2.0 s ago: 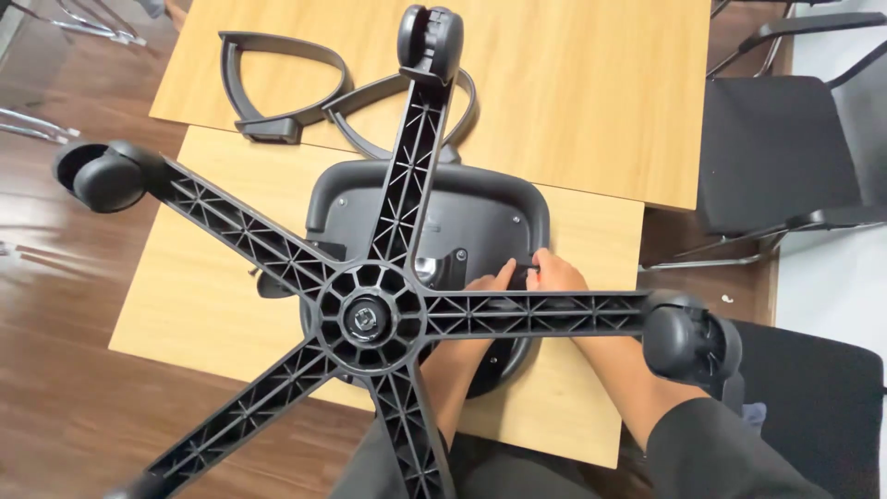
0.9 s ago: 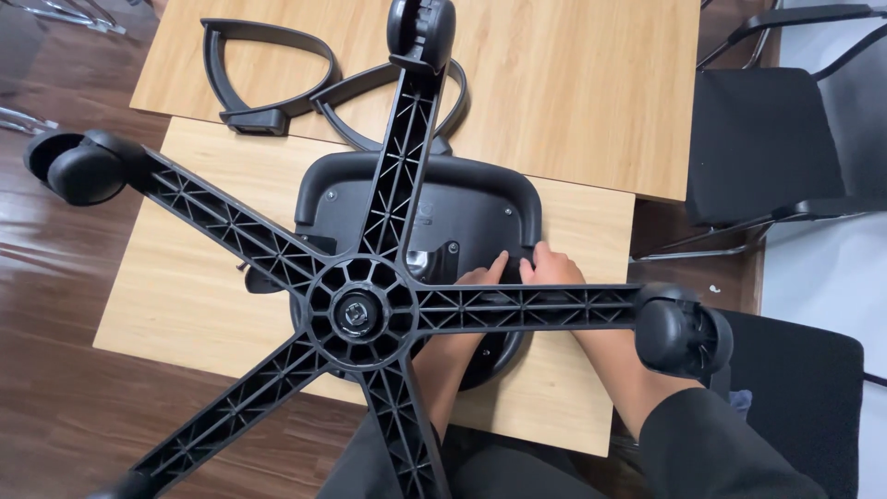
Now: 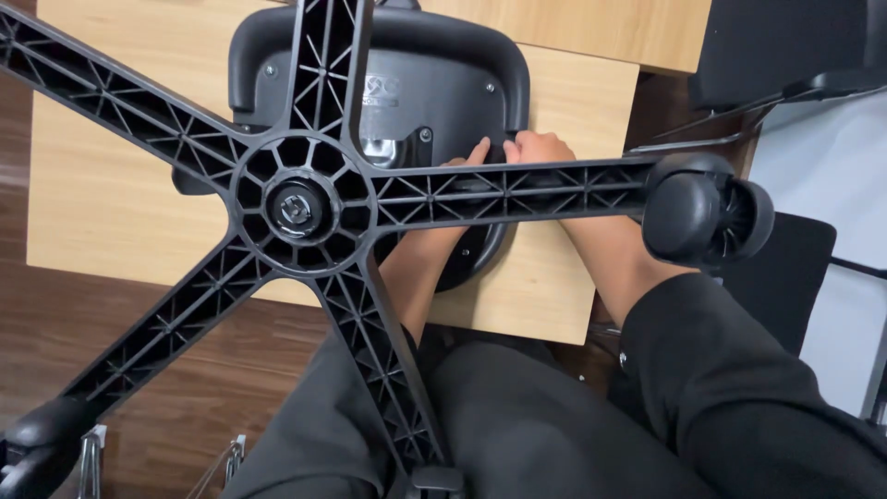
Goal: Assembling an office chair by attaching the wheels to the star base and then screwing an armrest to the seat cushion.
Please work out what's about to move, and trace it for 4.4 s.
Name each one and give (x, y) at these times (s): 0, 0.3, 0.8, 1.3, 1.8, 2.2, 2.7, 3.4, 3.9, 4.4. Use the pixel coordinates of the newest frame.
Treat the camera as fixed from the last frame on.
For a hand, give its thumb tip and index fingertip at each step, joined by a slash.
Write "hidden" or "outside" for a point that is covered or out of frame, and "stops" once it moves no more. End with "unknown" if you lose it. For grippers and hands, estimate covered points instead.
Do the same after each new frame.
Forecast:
left hand: (493, 177)/(484, 140) (500, 177)/(481, 138) (499, 179)/(475, 144) (488, 167)/(465, 149) (479, 155)/(465, 142) (476, 148)/(468, 138) (484, 165)/(478, 164) (470, 168)/(464, 171) (471, 147)/(465, 130) (497, 143)/(472, 112)
right hand: (504, 146)/(519, 156) (504, 151)/(519, 150) (505, 146)/(521, 155) (511, 177)/(513, 160) (504, 171)/(500, 161) (499, 171)/(497, 159) (498, 173)/(497, 162) (503, 168)/(498, 157) (499, 170)/(496, 159) (484, 170)/(491, 162)

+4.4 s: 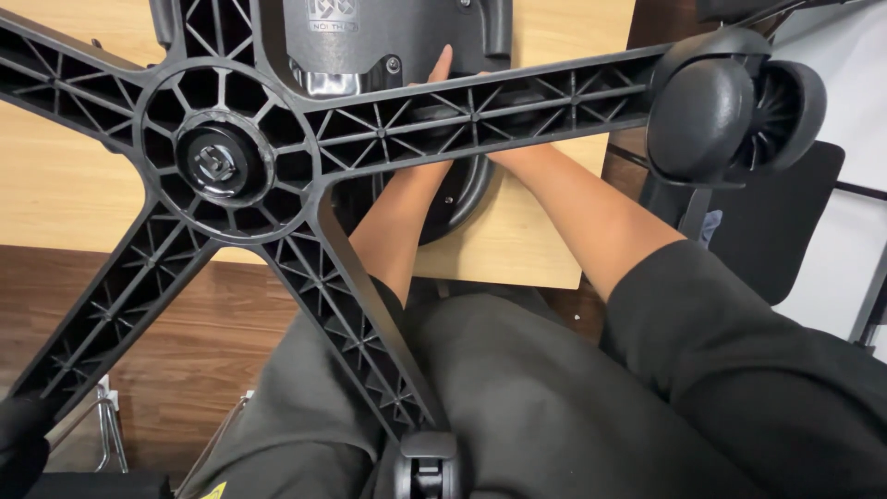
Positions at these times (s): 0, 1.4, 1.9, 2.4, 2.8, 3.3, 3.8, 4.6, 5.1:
left hand: (478, 86)/(450, 48) (477, 106)/(463, 49) (480, 105)/(469, 48) (482, 101)/(469, 47) (475, 101)/(467, 47) (474, 101)/(466, 48) (470, 101)/(462, 51) (472, 103)/(473, 57) (473, 111)/(470, 74)
right hand: (463, 117)/(471, 107) (469, 109)/(470, 87) (470, 110)/(465, 95) (490, 129)/(483, 119) (453, 93)/(445, 91) (442, 80)/(434, 83) (466, 76)/(457, 78) (505, 72)/(497, 72) (537, 20)/(529, 21)

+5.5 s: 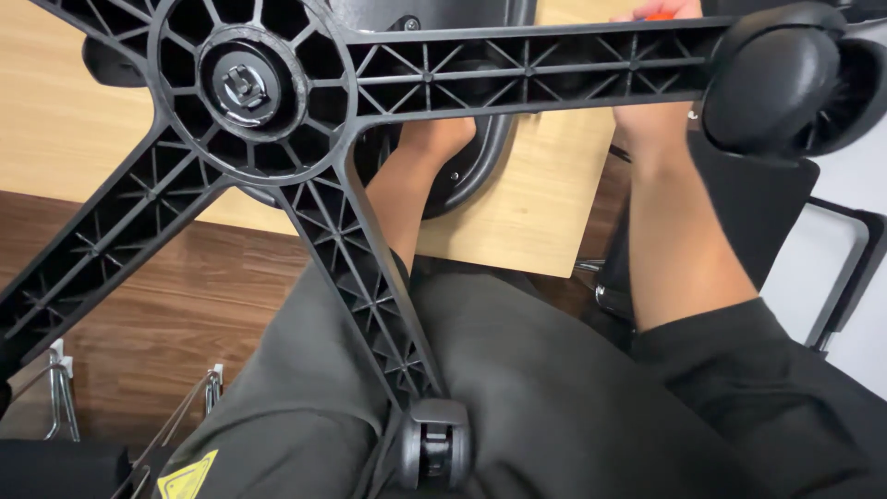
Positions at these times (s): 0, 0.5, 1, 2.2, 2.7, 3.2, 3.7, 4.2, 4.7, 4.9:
black metal armrest bracket: (504, 114) (502, 110) (498, 112) (508, 90) (508, 90) (508, 93) (498, 95) (505, 94) (509, 91) (511, 91)
left hand: (462, 101)/(464, 76) (463, 91)/(459, 59) (464, 87)/(458, 55) (478, 82)/(464, 72) stops
right hand: (614, 23)/(636, 22) (569, 55)/(586, 34) (541, 64)/(529, 54) (539, 34)/(540, 31) (522, 44)/(532, 36) (514, 55)/(532, 46) (513, 77)/(524, 63) (527, 52)/(535, 49) (531, 51)/(542, 39) (544, 46)/(547, 43)

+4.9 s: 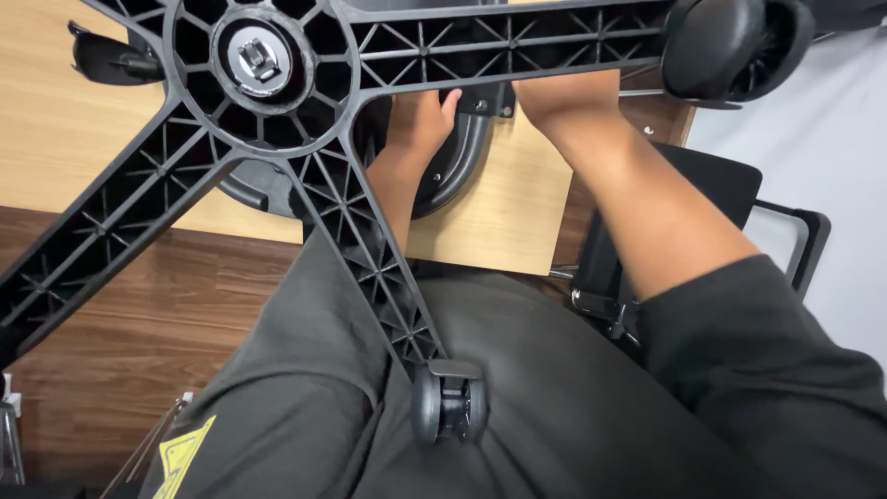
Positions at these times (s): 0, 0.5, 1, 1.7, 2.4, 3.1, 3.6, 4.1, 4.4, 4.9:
black five-arm star base with wheels: (258, 60) (258, 60) (258, 60) (258, 60) (258, 60) (258, 60) (258, 60) (258, 60) (258, 60) outside
black metal armrest bracket: (485, 100) (479, 98) (474, 102) (483, 98) (483, 102) (485, 108) (485, 100) (487, 91) (489, 76) (487, 90)
left hand: (459, 93)/(441, 83) (461, 92)/(445, 79) (459, 94)/(439, 85) (464, 103)/(441, 82) (465, 107)/(440, 97) (465, 110)/(446, 91) (464, 106)/(441, 93) (468, 95)/(447, 77) (468, 84)/(448, 66) (465, 92)/(443, 80)
right hand: (516, 49)/(518, 47) (491, 74)/(503, 63) (483, 62)/(496, 45) (581, 42)/(576, 23) (563, 36)/(560, 20) (577, 58)/(577, 44) (600, 151)/(601, 137) (594, 163)/(597, 149) (590, 163)/(594, 149) (543, 9)/outside

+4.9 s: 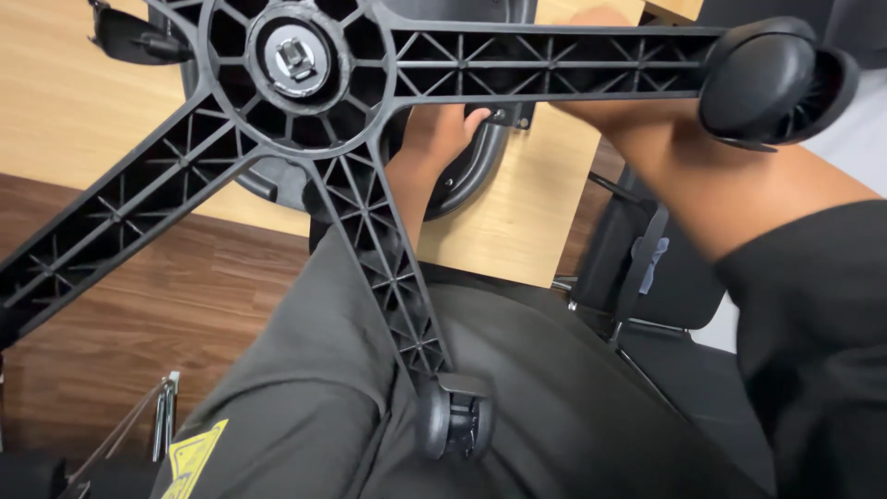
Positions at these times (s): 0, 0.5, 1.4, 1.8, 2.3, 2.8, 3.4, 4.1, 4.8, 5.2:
orange and blue screwdriver: hidden (540, 65) (546, 76) (556, 85) (551, 123) (533, 124) stops
black five-arm star base with wheels: (295, 58) (283, 76) (284, 88) (282, 82) (275, 85) (270, 89) (296, 97) (295, 94) (286, 96) (286, 96)
black metal armrest bracket: (507, 114) (508, 103) (504, 106) (502, 107) (504, 104) (504, 100) (521, 100) (509, 97) (503, 104) (504, 97)
left hand: (485, 115)/(464, 100) (489, 119)/(483, 71) (484, 128)/(480, 80) (482, 127)/(481, 78) (479, 126)/(479, 77) (480, 124)/(479, 74) (524, 143)/(520, 123) (513, 123)/(518, 117) (474, 128)/(491, 82) (475, 121)/(491, 76)
right hand: (570, 35)/(575, 25) (564, 63)/(557, 58) (548, 80)/(570, 71) (572, 104)/(583, 83) (559, 138)/(560, 115) (553, 134)/(557, 125) (545, 125)/(557, 105) (543, 118)/(567, 97) (542, 123)/(577, 94) (544, 132)/(576, 102)

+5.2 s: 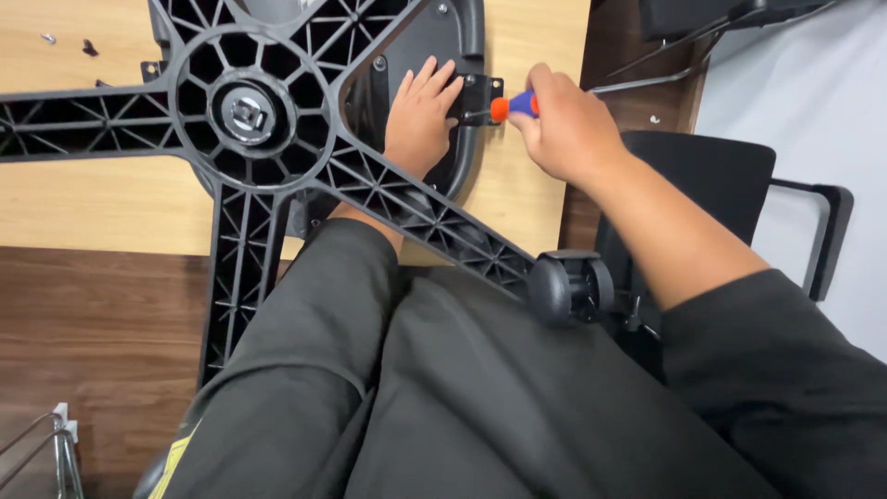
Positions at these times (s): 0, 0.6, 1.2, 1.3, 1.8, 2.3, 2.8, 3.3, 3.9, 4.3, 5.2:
orange and blue screwdriver: (502, 109) (499, 110) (492, 108) (493, 107) (496, 110) (498, 120) (493, 121) (519, 84) (519, 75) (504, 78) (493, 72)
black metal armrest bracket: (475, 98) (473, 102) (473, 102) (472, 103) (475, 103) (475, 104) (471, 106) (474, 106) (478, 107) (478, 113) (487, 114)
right hand: (512, 122)/(538, 90) (511, 111)/(542, 88) (496, 97)/(539, 88) (497, 102)/(535, 85) (501, 103)/(535, 90) (506, 118)/(529, 104) (505, 133)/(518, 106) (524, 93)/(554, 78) (534, 85)/(551, 61) (507, 83)/(536, 60) (502, 90)/(532, 65)

